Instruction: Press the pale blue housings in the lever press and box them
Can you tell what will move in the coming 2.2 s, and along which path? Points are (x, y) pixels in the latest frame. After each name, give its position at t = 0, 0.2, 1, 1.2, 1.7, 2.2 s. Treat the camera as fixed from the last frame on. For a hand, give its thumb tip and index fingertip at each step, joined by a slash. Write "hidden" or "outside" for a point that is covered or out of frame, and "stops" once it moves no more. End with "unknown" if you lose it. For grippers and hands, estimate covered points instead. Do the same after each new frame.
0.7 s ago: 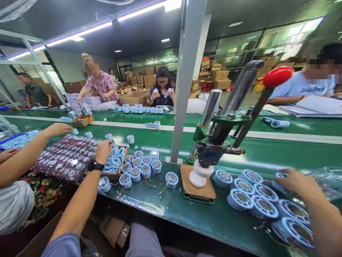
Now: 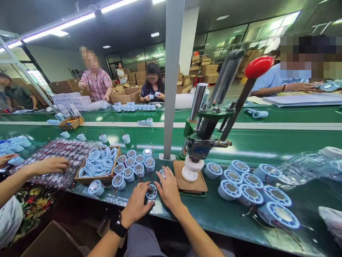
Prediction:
pale blue housing with wires: (163, 175) (166, 186) (169, 198) stops
pale blue slotted ring: (152, 192) (152, 191) (168, 194) stops
left hand: (150, 201)/(152, 191) (153, 198)/(153, 190) (168, 190)/(171, 181) (169, 202)/(168, 183) (170, 203)/(169, 184) (172, 203)/(169, 186)
right hand: (157, 181)/(156, 173) (164, 190)/(159, 185) (168, 203)/(167, 183) (168, 202)/(167, 183) (169, 203)/(175, 180) (182, 201)/(173, 180)

